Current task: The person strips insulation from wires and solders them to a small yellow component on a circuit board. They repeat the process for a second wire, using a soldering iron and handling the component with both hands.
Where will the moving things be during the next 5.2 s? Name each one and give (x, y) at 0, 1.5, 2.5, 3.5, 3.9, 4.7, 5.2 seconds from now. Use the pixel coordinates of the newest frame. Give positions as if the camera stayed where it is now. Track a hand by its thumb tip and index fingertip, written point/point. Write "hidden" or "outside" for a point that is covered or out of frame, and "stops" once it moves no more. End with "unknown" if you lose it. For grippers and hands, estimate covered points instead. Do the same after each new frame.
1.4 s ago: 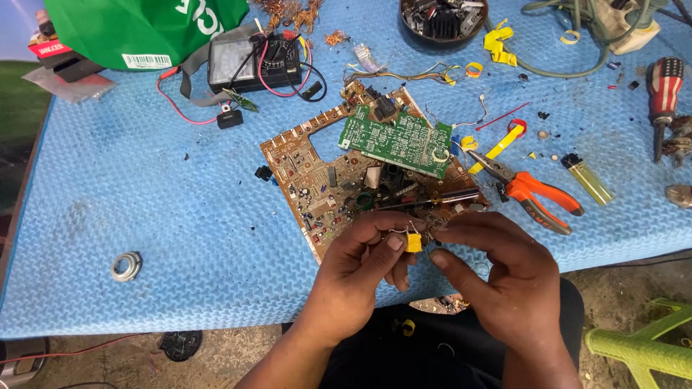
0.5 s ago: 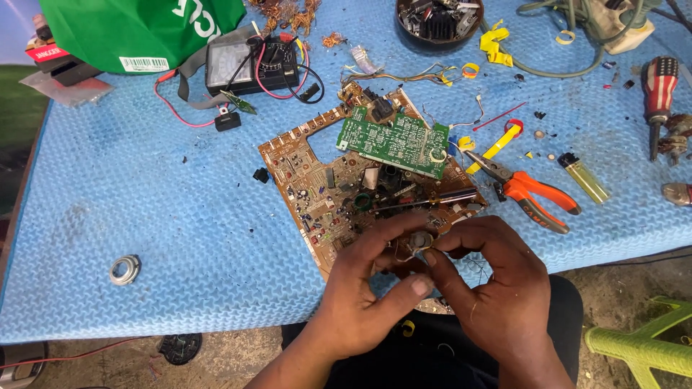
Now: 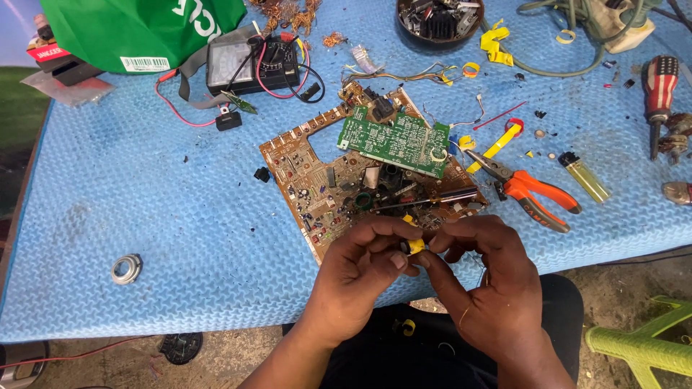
small yellow-taped coil with copper leads: (415, 245) (415, 248) (430, 260) (426, 249) (428, 248) (429, 245) (431, 242)
left hand: (403, 256)/(417, 236) (401, 262)/(400, 249) (423, 273)/(426, 262) (417, 266)/(415, 253) (422, 263)/(419, 252) (422, 254)/(419, 240) (423, 254)/(425, 224)
right hand: (429, 259)/(447, 231) (432, 264)/(449, 224) (437, 270)/(469, 213) (438, 262)/(444, 249) (438, 262)/(445, 253) (434, 259)/(443, 256) (441, 258)/(458, 233)

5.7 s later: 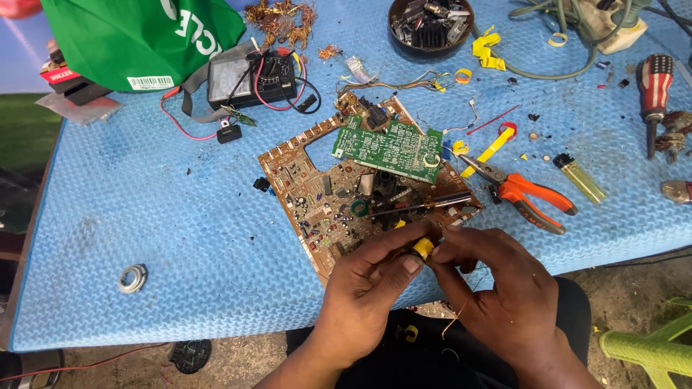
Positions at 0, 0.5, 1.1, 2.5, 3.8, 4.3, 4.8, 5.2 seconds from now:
small yellow-taped coil with copper leads: (423, 249) (415, 260) (417, 246) (424, 247) (392, 207) (394, 200) (388, 202) (389, 203)
soldering iron with blue handle: hidden hidden hidden hidden hidden hidden (545, 280) (499, 291)
left hand: (417, 261)/(428, 227) (414, 268)/(429, 256) (403, 244)/(434, 223) (427, 283)/(416, 234) (393, 224)/(395, 198) (393, 213)/(392, 192) (385, 219)/(386, 191) (385, 218)/(388, 192)
right hand: (436, 262)/(450, 236) (429, 278)/(444, 223) (439, 280)/(454, 242) (424, 261)/(434, 242) unknown

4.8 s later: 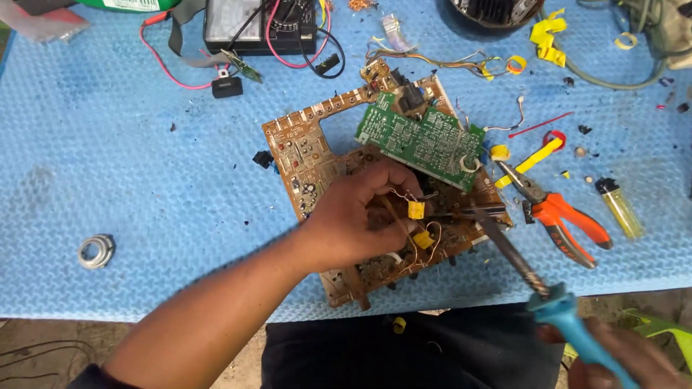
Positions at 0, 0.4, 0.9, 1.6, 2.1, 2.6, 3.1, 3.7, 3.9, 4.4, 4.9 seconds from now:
soldering iron with blue handle: (554, 307) (504, 312) (495, 310) (491, 313) stops
right hand: (581, 342)/(548, 338) (534, 366)/(524, 330) (511, 365)/(515, 319) (499, 369)/(510, 325) (500, 371)/(508, 328) (495, 370)/(507, 326) (496, 373)/(503, 326) (503, 370)/(509, 327) (506, 375)/(510, 326) (499, 381)/(504, 327) (500, 376)/(504, 325)

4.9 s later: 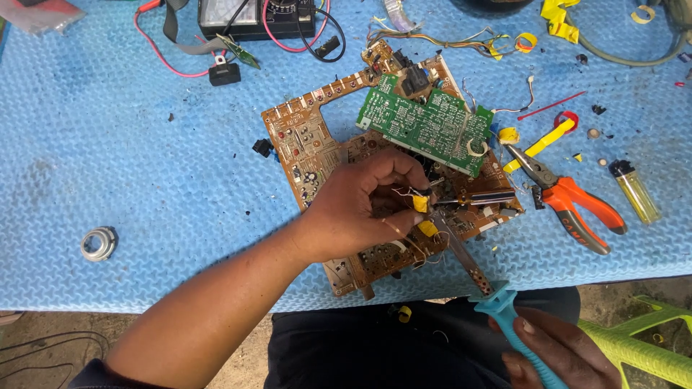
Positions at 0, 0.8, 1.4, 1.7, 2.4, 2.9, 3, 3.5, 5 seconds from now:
soldering iron with blue handle: (498, 303) (499, 302) (499, 301) (507, 301) (503, 300) (501, 299) (501, 299) (505, 298) outside
right hand: (508, 364)/(513, 312) (511, 364)/(513, 314) (516, 364)/(515, 318) (529, 361)/(523, 318) (517, 359)/(518, 314) (519, 358)/(519, 313) (517, 366)/(518, 316) (529, 357)/(527, 310) outside/(691, 280)

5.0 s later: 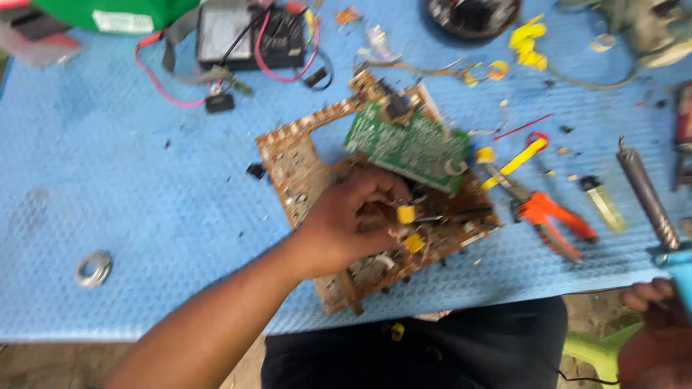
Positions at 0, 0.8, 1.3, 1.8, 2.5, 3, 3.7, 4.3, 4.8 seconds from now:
small yellow-taped coil with copper leads: (405, 214) (394, 226) (401, 215) (410, 200) (420, 231) (418, 223) stops
soldering iron with blue handle: (677, 259) outside outside hidden hidden hidden hidden hidden hidden
left hand: (406, 233)/(404, 202) (400, 235)/(397, 211) (400, 227)/(408, 211) (406, 216)/(414, 177) (395, 229)/(408, 158) (406, 240)/(415, 210) (408, 238)/(411, 209) (408, 238)/(413, 213) (402, 227)/(412, 205)
right hand: (679, 301)/(668, 290) outside outside unknown

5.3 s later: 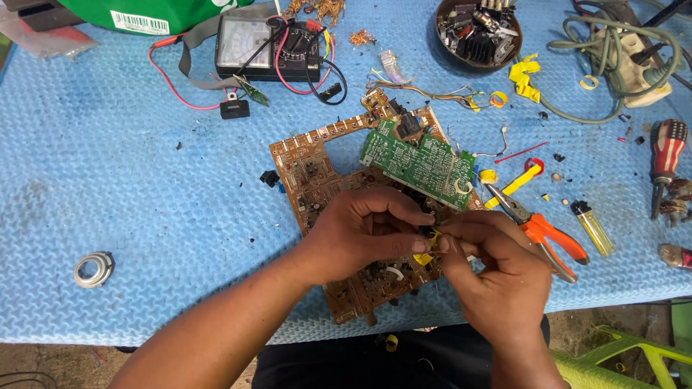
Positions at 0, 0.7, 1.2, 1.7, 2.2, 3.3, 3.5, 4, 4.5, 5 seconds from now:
small yellow-taped coil with copper leads: (429, 238) (422, 232) (428, 236) (429, 236) (420, 228) (414, 240) (420, 239) (412, 208) (414, 212) (403, 210)
strip of yellow tape: hidden hidden hidden hidden (433, 232) (438, 240) (443, 245) (511, 223) hidden hidden
left hand: (422, 247)/(426, 224) (424, 249)/(428, 221) (416, 233)/(431, 224) (421, 236)/(424, 225) (379, 176)/(433, 216) (425, 272)/(428, 229) (422, 250)/(418, 226) (403, 208)/(423, 191) (407, 217)/(420, 192) (409, 224)/(395, 191)
right hand: (446, 242)/(446, 232) (433, 239)/(432, 235) (443, 238)/(428, 225) (412, 266)/(432, 225) (429, 250)/(438, 228) (442, 242)/(450, 244) (442, 249)/(452, 251) (521, 227)/(519, 219) (457, 224)/(454, 204) (427, 225)/(428, 215)

